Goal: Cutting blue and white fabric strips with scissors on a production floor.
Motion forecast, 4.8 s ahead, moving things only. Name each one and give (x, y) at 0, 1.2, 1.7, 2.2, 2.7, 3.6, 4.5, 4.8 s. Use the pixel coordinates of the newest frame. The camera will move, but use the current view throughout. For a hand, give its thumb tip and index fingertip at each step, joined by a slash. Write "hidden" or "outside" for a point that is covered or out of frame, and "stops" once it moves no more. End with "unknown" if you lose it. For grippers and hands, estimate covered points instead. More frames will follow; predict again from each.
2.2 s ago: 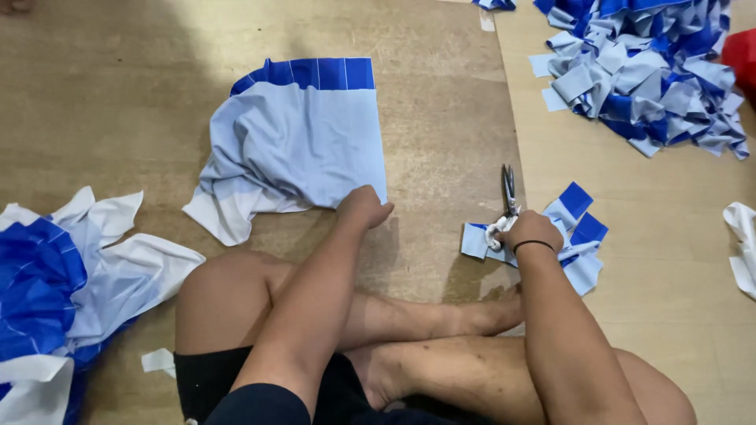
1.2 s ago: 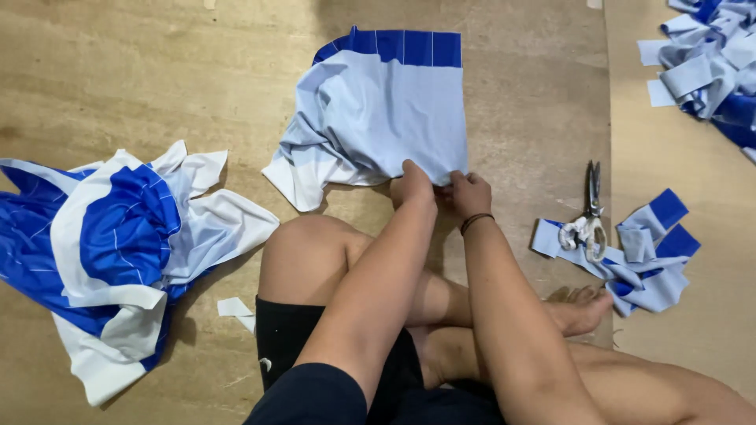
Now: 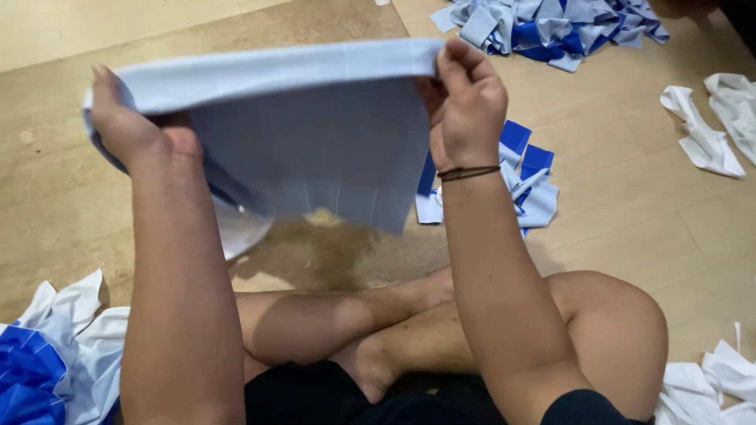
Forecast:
blue and white fabric piece: (289, 130) (279, 167) (273, 170) (267, 165) (261, 162) (269, 163) (260, 153) (258, 152)
left hand: (88, 74)/(112, 57) (224, 253)/(228, 251) (229, 249)/(221, 253) (324, 218)/(292, 190) (329, 227)/(298, 191) (287, 117)/(273, 97) (269, 113)/(254, 92) (270, 111)/(255, 89)
right hand: (448, 58)/(451, 49) (399, 192)/(411, 186) (393, 193)/(406, 187) (394, 190)/(409, 186) (394, 190)/(406, 184) (356, 204)/(363, 180) (354, 196)/(362, 171) (357, 197)/(369, 172)

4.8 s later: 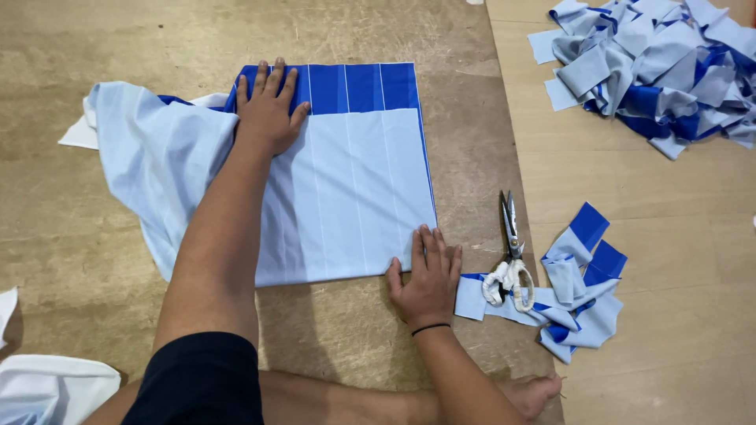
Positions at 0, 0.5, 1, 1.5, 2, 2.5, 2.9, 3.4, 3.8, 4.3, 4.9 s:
left hand: (307, 103)/(293, 67) (307, 95)/(301, 65) (359, 248)/(361, 212) (378, 245)/(364, 183) (379, 247)/(364, 184) (405, 262)/(394, 196) (406, 267)/(396, 196) stops
right hand: (397, 260)/(419, 231) (399, 257)/(425, 230) (409, 261)/(431, 239) (410, 264)/(425, 242) (410, 263)/(423, 241) (410, 264)/(424, 239) (416, 260)/(427, 236) (504, 262)/(507, 262) (510, 278)/(528, 269) (519, 287)/(530, 281) (521, 278)/(510, 288)

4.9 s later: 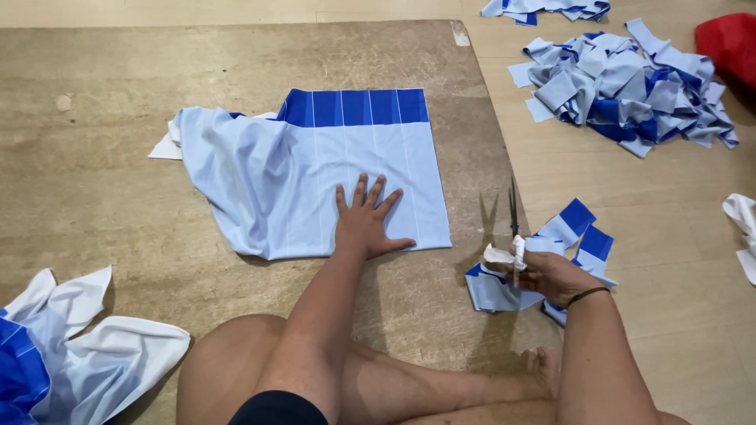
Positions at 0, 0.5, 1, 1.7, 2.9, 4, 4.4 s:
white-handled scissors: (516, 238) (494, 237) (445, 306) (423, 286) (418, 250) (408, 209) (410, 200)
left hand: (414, 249)/(399, 189) (411, 247)/(396, 189) (405, 245)/(393, 190) (400, 242)/(387, 182) (399, 247)/(386, 185) (395, 252)/(383, 188) (399, 257)/(388, 194)
right hand: (513, 249)/(505, 261) (469, 267)/(473, 258) (429, 324)/(448, 347) (404, 295)/(418, 319) (395, 263)/(411, 284) (385, 218)/(407, 239) (388, 210)/(409, 230)

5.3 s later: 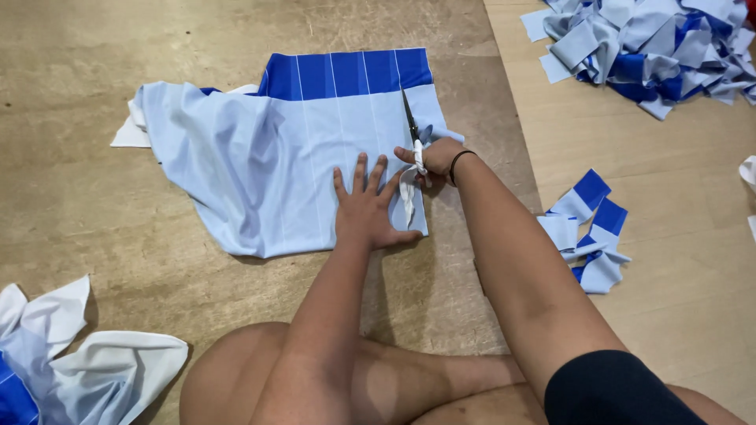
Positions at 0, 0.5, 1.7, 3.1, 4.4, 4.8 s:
white-handled scissors: (417, 141) (410, 112) (525, 148) (430, 296) (423, 265) (419, 240)
two-tone blue fabric strip: hidden hidden (542, 131) (614, 219) stops
left hand: (418, 242)/(397, 174) (420, 240)/(399, 172) (422, 246)/(403, 174) (406, 246)/(373, 174) (410, 253)/(374, 177) (408, 257)/(373, 179)
right hand: (393, 150)/(414, 170) (388, 122)/(413, 147) (495, 155)/(517, 171) (411, 310)/(435, 335) (399, 276)/(420, 296) (398, 254)/(418, 278)

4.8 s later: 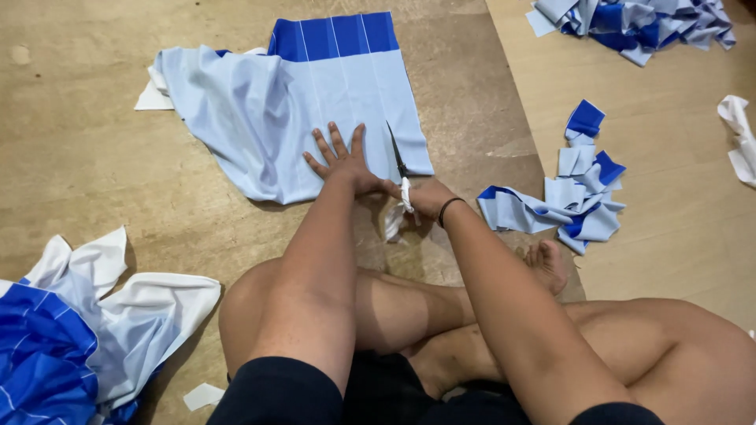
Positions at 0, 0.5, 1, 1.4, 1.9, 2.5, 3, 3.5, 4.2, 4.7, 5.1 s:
blue and white fabric piece: (298, 109) (298, 109) (298, 109) (298, 109) (298, 109) (298, 109) (298, 109) (298, 109) (298, 109) (298, 109) (270, 131)
white-handled scissors: (404, 176) (401, 167) (394, 144) (392, 129) (388, 111) (383, 90) (377, 72) (379, 52) (571, 181) (562, 190) (565, 201)
two-tone blue fabric strip: hidden hidden hidden hidden hidden hidden hidden hidden (585, 160) (591, 191) (591, 191)
left hand: (395, 194)/(358, 125) (392, 193)/(355, 128) (394, 202)/(356, 133) (395, 201)/(357, 132) (393, 199)/(355, 130) (395, 200)/(356, 133) (397, 202)/(358, 134) (403, 196)/(364, 129) (389, 207)/(345, 146) (386, 210)/(349, 141) (381, 207)/(346, 141)
right hand: (385, 189)/(406, 213) (380, 183)/(405, 196) (375, 155)/(400, 179) (369, 136)/(393, 156) (365, 117)/(391, 135) (357, 100)/(381, 117) (355, 76)/(379, 99) (355, 58)/(379, 76) (548, 198)/(574, 208) (549, 207)/(575, 199) (397, 192)/(397, 179)

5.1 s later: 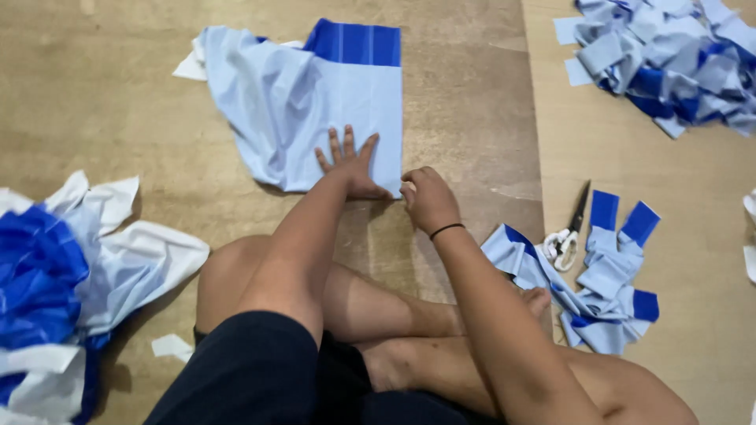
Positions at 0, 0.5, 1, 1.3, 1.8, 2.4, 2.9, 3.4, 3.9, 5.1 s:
blue and white fabric piece: (310, 106) (319, 120) (354, 145) (354, 145) (354, 145) (354, 145) (329, 135) (322, 126) (336, 133) (376, 152)
left hand: (391, 201)/(375, 135) (182, 328)/(162, 325) outside outside outside (194, 402)/(179, 392) (383, 220)/(379, 186) (390, 221)/(389, 192) (397, 194)/(389, 198) (242, 56)/(197, 59)
right hand: (409, 190)/(411, 179) (382, 206)/(389, 197) outside/(148, 401) outside outside (405, 262)/(427, 220) (407, 267)/(428, 224) (403, 260)/(428, 219) (407, 216)/(423, 219) (673, 108)/(685, 92)

